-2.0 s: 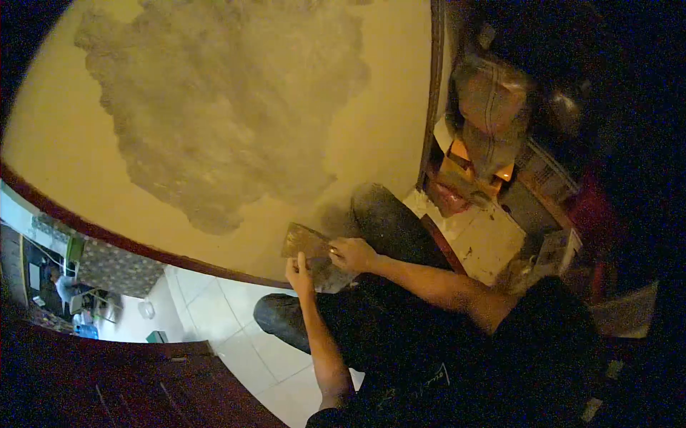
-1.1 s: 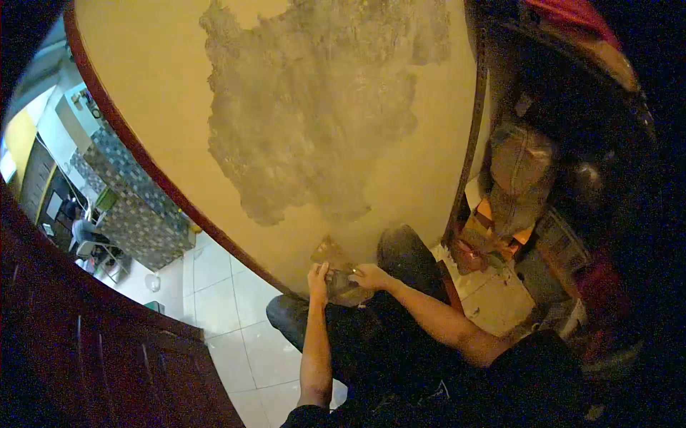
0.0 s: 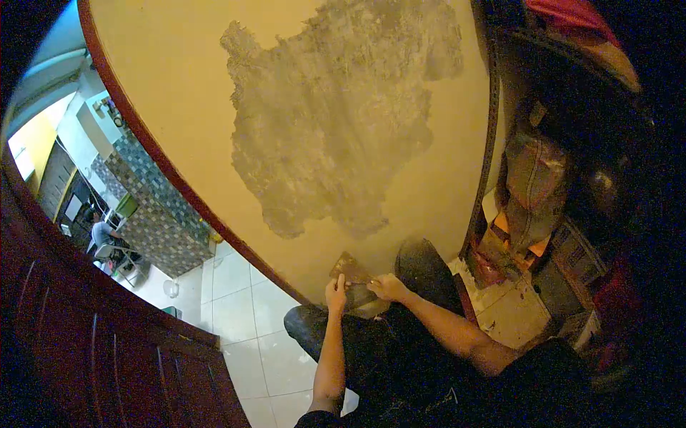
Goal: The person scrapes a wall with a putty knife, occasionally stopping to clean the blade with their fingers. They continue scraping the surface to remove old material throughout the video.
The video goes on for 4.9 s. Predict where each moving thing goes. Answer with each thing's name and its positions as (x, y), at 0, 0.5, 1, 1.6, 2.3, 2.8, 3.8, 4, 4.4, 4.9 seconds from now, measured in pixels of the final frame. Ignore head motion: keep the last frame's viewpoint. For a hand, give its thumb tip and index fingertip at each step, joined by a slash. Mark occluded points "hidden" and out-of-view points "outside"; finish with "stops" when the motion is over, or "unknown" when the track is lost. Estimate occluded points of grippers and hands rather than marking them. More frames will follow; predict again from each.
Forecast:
putty knife with wide metal blade and yellow handle: (355, 274) (355, 274) (346, 188) (301, 68) (307, 78) (299, 57) (299, 70) (300, 69) (301, 66) (302, 71)
left hand: (342, 274)/(346, 285) (341, 274)/(342, 286) (322, 172)/(314, 187) (227, 103)/(208, 78) (224, 109)/(209, 82) stops
right hand: (366, 287)/(374, 287) (367, 290)/(374, 285) (361, 213)/(354, 223) (310, 98)/(309, 63) (312, 108)/(313, 79) (309, 86)/(309, 58) (308, 99)/(309, 68) (307, 99)/(309, 70) (307, 93)/(312, 70) (312, 103)/(311, 72)

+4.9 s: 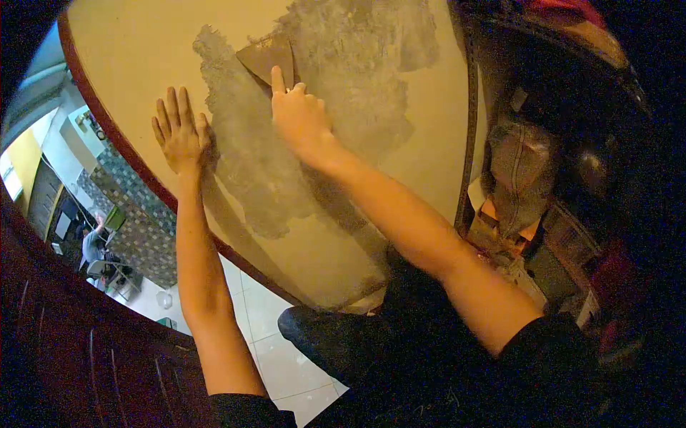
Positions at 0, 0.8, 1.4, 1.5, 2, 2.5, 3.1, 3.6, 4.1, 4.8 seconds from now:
putty knife with wide metal blade and yellow handle: (274, 71) (266, 57) (259, 39) (259, 39) (272, 59) (269, 53) (271, 64) (274, 63) (278, 65) (265, 63)
right hand: (286, 102)/(284, 71) (275, 81)/(270, 50) (263, 64)/(268, 39) (263, 62)/(266, 39) (281, 82)/(280, 67) (277, 72)/(271, 61) (287, 88)/(276, 72) (280, 91)/(283, 80) (296, 101)/(282, 76) (276, 89)/(277, 80)

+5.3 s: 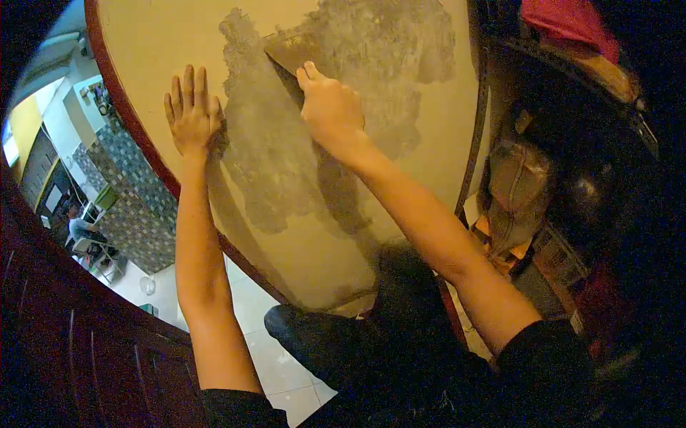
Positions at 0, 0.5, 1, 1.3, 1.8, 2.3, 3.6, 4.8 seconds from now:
putty knife with wide metal blade and yellow handle: (302, 63) (299, 51) (302, 57) (279, 46) (286, 62) (279, 56) (284, 48) (294, 39)
right hand: (312, 88)/(302, 70) (310, 76)/(302, 61) (312, 86)/(304, 67) (286, 73)/(281, 62) (297, 94)/(288, 75) (287, 88)/(279, 65) (296, 80)/(287, 60) (299, 58)/(301, 53)

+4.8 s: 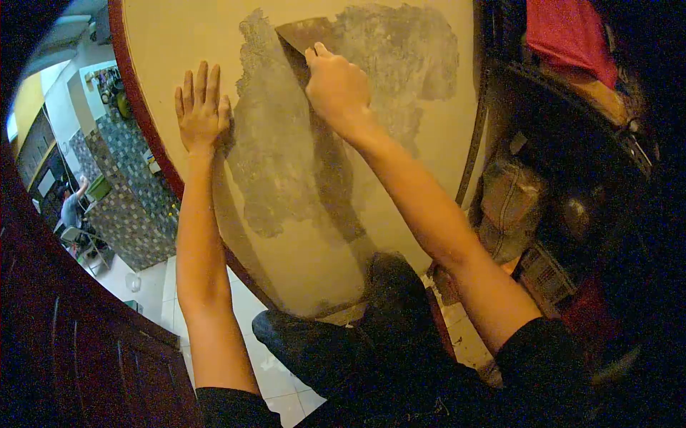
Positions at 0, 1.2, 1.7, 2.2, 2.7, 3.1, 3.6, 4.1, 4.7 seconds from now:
putty knife with wide metal blade and yellow handle: (313, 47) (341, 261) (350, 272) (351, 262) (358, 260) (355, 261) (311, 209) (283, 165) (290, 136)
right hand: (316, 65)/(317, 61) (361, 279)/(370, 254) (364, 284)/(367, 286) (368, 279)/(368, 278) (372, 277)/(373, 280) (370, 277)/(371, 279) (371, 286)/(364, 281) (367, 280)/(363, 283) (281, 105)/(295, 121)

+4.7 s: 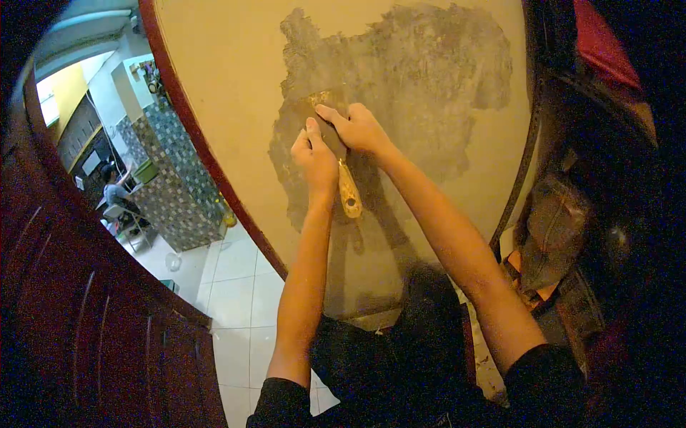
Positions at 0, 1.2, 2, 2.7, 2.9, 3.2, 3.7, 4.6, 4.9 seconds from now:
putty knife with wide metal blade and yellow handle: (333, 142) (320, 105) (311, 107) (338, 170) (339, 156) (336, 153) (325, 134) (316, 104) (310, 99)
left hand: (312, 119)/(327, 132) (295, 76)/(308, 95) (282, 79)/(298, 95) (308, 139)/(317, 163) (313, 139)/(321, 161) (312, 134)/(324, 151) (303, 108)/(317, 126) (292, 77)/(311, 91) (286, 73)/(305, 87)
right hand: (324, 109)/(340, 126) (302, 63)/(313, 76) (291, 67)/(311, 77) (333, 149)/(342, 171) (340, 134)/(343, 154) (335, 138)/(338, 149) (320, 110)/(320, 125) (310, 80)/(312, 97) (307, 74)/(311, 91)

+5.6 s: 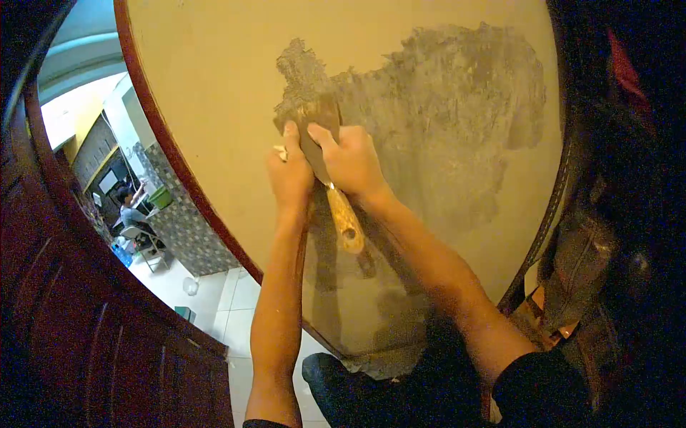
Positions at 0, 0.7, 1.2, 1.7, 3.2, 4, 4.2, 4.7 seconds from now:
putty knife with wide metal blade and yellow handle: (317, 160) (318, 158) (315, 141) (314, 121) (305, 115) (291, 125) (312, 148) (304, 136)
left hand: (291, 123)/(308, 142) (291, 121)/(311, 138) (288, 101)/(310, 120) (282, 84)/(306, 101) (285, 77)/(299, 100) (268, 82)/(292, 110) (283, 111)/(306, 130) (278, 99)/(301, 117)
right hand: (312, 125)/(321, 144) (314, 126)/(326, 148) (309, 108)/(325, 131) (310, 86)/(327, 112) (298, 79)/(323, 103) (285, 86)/(307, 109) (304, 111)/(321, 134) (299, 101)/(319, 127)

